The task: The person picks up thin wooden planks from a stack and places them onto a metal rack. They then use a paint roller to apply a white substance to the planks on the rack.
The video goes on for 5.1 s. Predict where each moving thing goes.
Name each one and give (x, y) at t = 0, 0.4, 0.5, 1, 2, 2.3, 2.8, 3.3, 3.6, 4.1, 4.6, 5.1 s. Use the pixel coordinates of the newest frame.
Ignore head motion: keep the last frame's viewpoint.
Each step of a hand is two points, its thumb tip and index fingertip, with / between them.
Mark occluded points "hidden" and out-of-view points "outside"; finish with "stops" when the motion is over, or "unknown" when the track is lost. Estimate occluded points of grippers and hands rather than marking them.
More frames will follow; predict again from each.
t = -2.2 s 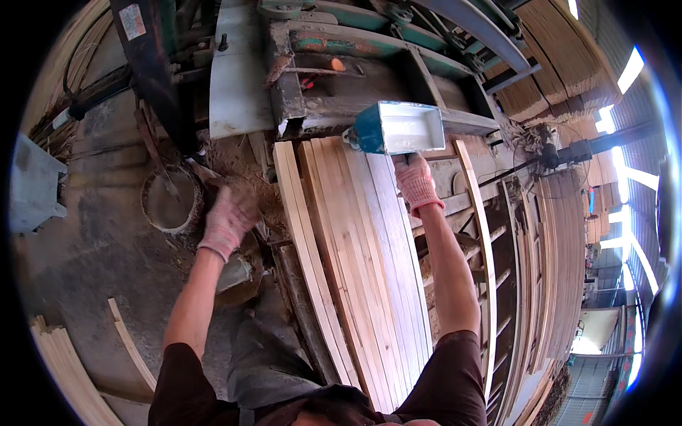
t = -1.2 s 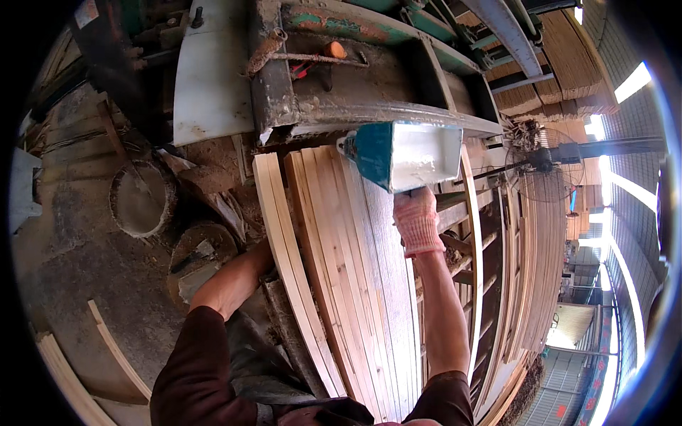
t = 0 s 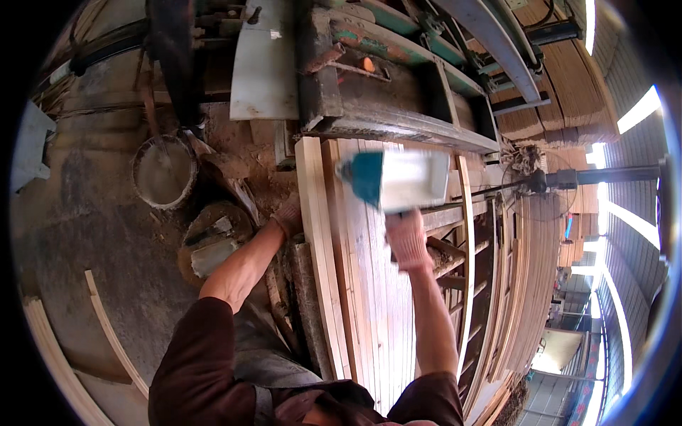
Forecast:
teal hopper glue roller: (393, 180) (393, 276) (389, 235) (383, 255) (359, 148) (364, 207) (418, 196) (416, 150) (427, 243) (401, 131) (429, 257) outside
left hand: (312, 190)/(328, 192) (317, 197)/(324, 189) (324, 201)/(332, 193) (293, 170)/(321, 181) (302, 179)/(320, 186) (305, 187)/(319, 193) (302, 205)/(303, 203) (292, 201)/(297, 206) (291, 203)/(289, 201) (292, 222)/(294, 219) (269, 248)/(260, 233) (307, 358)/(299, 341)
right hand: (388, 210)/(394, 214) (395, 300)/(395, 290) (393, 260)/(393, 254) (382, 291)/(382, 281) (348, 189)/(354, 191) (360, 239)/(362, 231) (416, 221)/(410, 223) (405, 180)/(412, 180) (418, 263)/(422, 256) (387, 169)/(391, 160) (413, 285)/(421, 277) outside

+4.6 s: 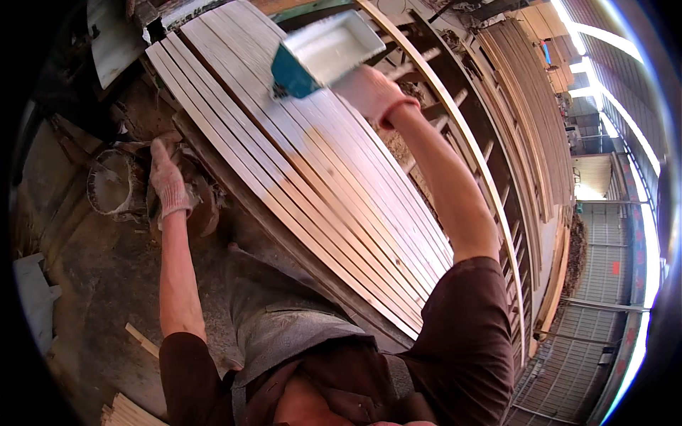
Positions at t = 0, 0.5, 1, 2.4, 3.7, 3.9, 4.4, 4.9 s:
teal hopper glue roller: (324, 55) (468, 295) (462, 333) (435, 323) (440, 221) (431, 225) (492, 298) (494, 365)
left hand: (152, 144)/(158, 148) (261, 236)/(252, 225) (279, 226)/(259, 225) (337, 306)/(318, 289) (382, 321)/(369, 314) (386, 326)/(372, 322) (419, 354)/(410, 345) (435, 355)/(422, 354)
right hand: (330, 91)/(339, 83) (469, 320)/(467, 306) (458, 335)/(457, 322) (441, 340)/(443, 333) (451, 244)/(452, 236) (445, 236)/(446, 223) (495, 311)/(494, 307) (492, 365)/(492, 360)

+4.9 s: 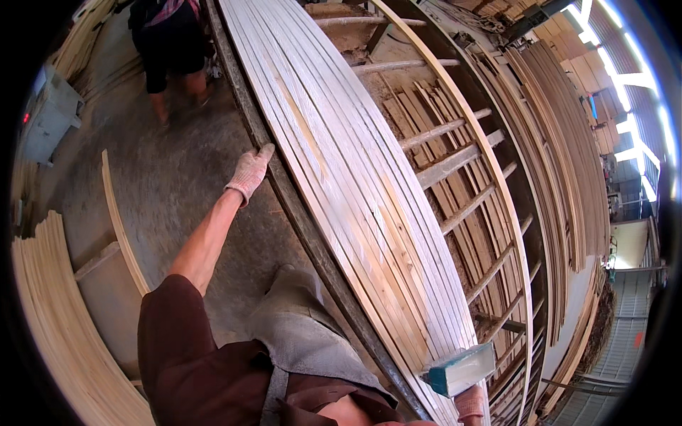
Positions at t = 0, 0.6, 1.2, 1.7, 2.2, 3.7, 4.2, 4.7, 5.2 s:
teal hopper glue roller: (459, 371) (394, 132) (427, 171) (474, 404) (476, 392) outside (483, 409) outside outside
left hand: (271, 145)/(267, 162) (274, 150)/(266, 162) (266, 176)/(268, 178) (354, 316)/(349, 307) (367, 325)/(357, 320) (424, 417)/(417, 412) (415, 425)/(408, 414) outside outside
right hand: (454, 370)/(457, 359) (413, 157)/(416, 157) (428, 194)/(431, 188) (467, 416)/(469, 408) (471, 409)/(475, 402) outside (482, 414)/(484, 408) outside outside

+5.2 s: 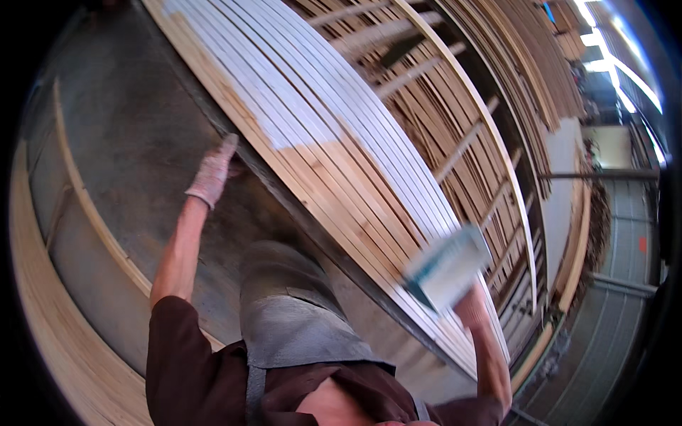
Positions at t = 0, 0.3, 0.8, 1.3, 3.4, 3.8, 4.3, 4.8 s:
teal hopper glue roller: (445, 268) (333, 96) (489, 286) (484, 338) (506, 346) (505, 366) (504, 344) (511, 359)
left hand: (234, 139)/(242, 143) (227, 166)/(245, 164) (359, 288)/(355, 276) (375, 289)/(367, 281) (448, 375)/(440, 366) (467, 373)/(460, 368) stops
right hand: (451, 287)/(448, 276) (372, 132)/(376, 130) (488, 305)/(488, 292) (486, 350)/(485, 342) (512, 348)/(509, 344) (503, 374)/(503, 368) (504, 352)/(505, 350) (511, 364)/(509, 359)

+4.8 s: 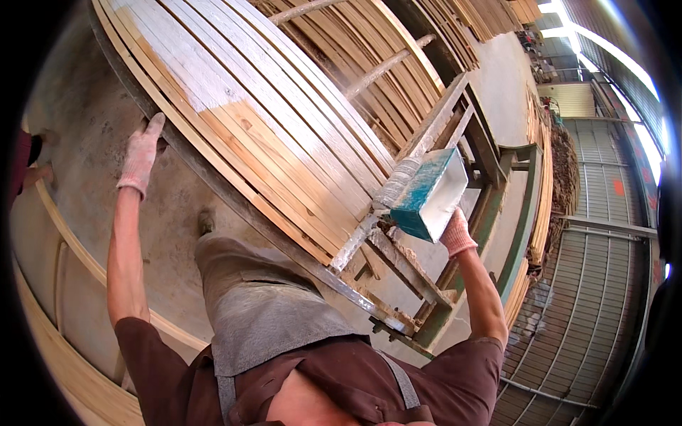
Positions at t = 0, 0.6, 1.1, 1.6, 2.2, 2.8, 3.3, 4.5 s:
teal hopper glue roller: (425, 195) (416, 205) (305, 115) (378, 219) (399, 241) (188, 78) (377, 259) hidden
left hand: (159, 112)/(160, 120) (160, 111)/(157, 115) (175, 119)/(167, 129) (154, 221)/(161, 226) (174, 233)/(180, 235) (132, 245)/(141, 248) (140, 255)/(149, 264) (52, 128)/(59, 137)
right hand: (431, 211)/(422, 199) (422, 228)/(413, 213) (318, 155)/(313, 135) (394, 233)/(380, 219) (395, 263)/(391, 250) (215, 115)/(223, 110) (380, 278)/(379, 266) unknown

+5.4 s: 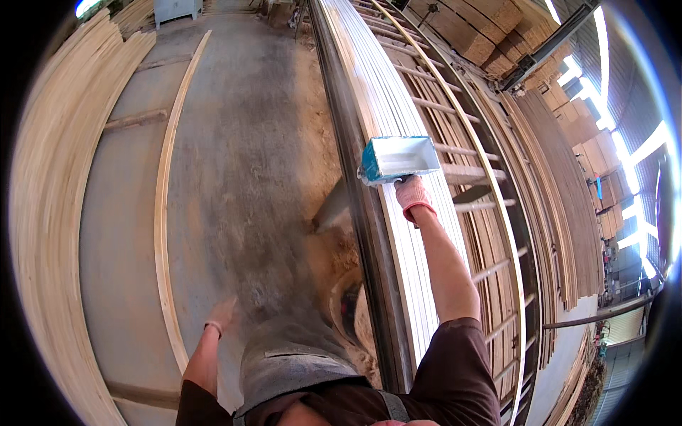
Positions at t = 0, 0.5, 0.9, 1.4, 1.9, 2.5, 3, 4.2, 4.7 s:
teal hopper glue roller: (399, 160) (355, 62) (344, 29) (334, 10) outside (351, 25) (358, 56) (327, 6) outside
left hand: (239, 309)/(238, 307) (220, 174)/(223, 185) (212, 142)/(212, 155) (245, 56)/(244, 65) (242, 52)/(238, 62) (260, 31)/(257, 38) (267, 30)/(260, 37) (240, 30)/(236, 39) (253, 20)/(250, 27)
right hand: (396, 185)/(402, 182) (353, 74)/(357, 76) (342, 35)/(346, 38) (335, 15)/(338, 17) (331, 3)/(332, 6) (338, 25)/(340, 28) (343, 53)/(345, 60) (326, 6)/(327, 8) outside

